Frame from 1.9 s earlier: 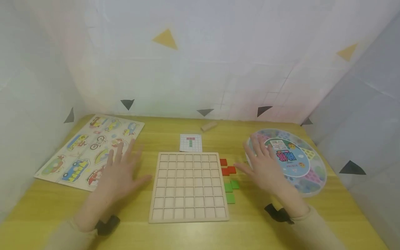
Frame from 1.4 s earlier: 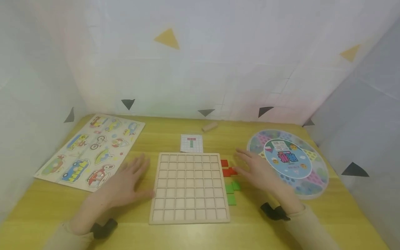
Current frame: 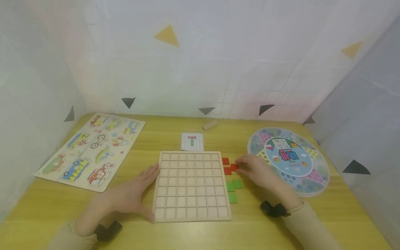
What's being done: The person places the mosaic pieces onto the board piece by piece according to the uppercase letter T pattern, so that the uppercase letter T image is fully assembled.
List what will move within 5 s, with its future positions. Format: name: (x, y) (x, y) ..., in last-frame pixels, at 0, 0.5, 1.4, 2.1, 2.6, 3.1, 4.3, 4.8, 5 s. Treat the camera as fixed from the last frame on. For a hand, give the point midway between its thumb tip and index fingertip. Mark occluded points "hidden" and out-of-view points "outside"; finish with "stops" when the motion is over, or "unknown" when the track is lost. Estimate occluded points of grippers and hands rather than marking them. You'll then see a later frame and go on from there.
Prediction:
red square mosaic tile: (234, 167) (234, 168) (229, 164) (201, 162) (189, 160) (181, 161) (184, 163) stops
right hand: (239, 167) (239, 167) (235, 164) (208, 161) (195, 160) (186, 159) (189, 162) stops

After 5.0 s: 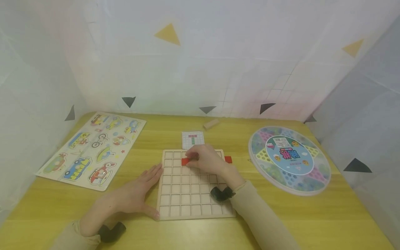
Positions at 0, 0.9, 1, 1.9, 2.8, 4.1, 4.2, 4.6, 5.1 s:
right hand: (190, 161) (196, 152) (201, 151) (237, 162) (236, 167) stops

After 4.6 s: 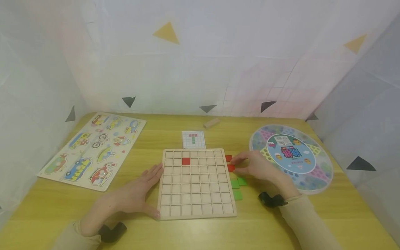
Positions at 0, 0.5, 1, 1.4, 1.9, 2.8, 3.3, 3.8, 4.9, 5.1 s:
red square mosaic tile: (231, 168) (231, 168) (232, 166) (231, 164) (230, 164) (217, 161) (203, 159) (193, 158) (194, 161) (194, 161)
right hand: (236, 168) (236, 168) (237, 166) (237, 165) (236, 165) (223, 161) (208, 159) (199, 158) stops

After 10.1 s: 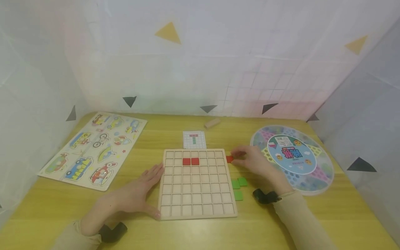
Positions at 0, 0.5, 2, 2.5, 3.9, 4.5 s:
red square mosaic tile: (230, 159) (230, 159) (230, 156) (228, 155) (203, 150) (201, 154)
right hand: (235, 158) (235, 158) (236, 156) (235, 155) (211, 151) (207, 155)

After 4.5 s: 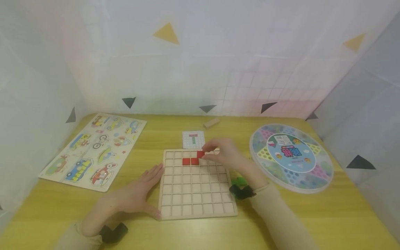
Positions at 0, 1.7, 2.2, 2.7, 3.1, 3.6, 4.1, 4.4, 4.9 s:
right hand: (206, 155) (208, 160) (208, 160) (208, 160) (208, 160) (208, 160) (222, 159) (235, 167) (244, 177)

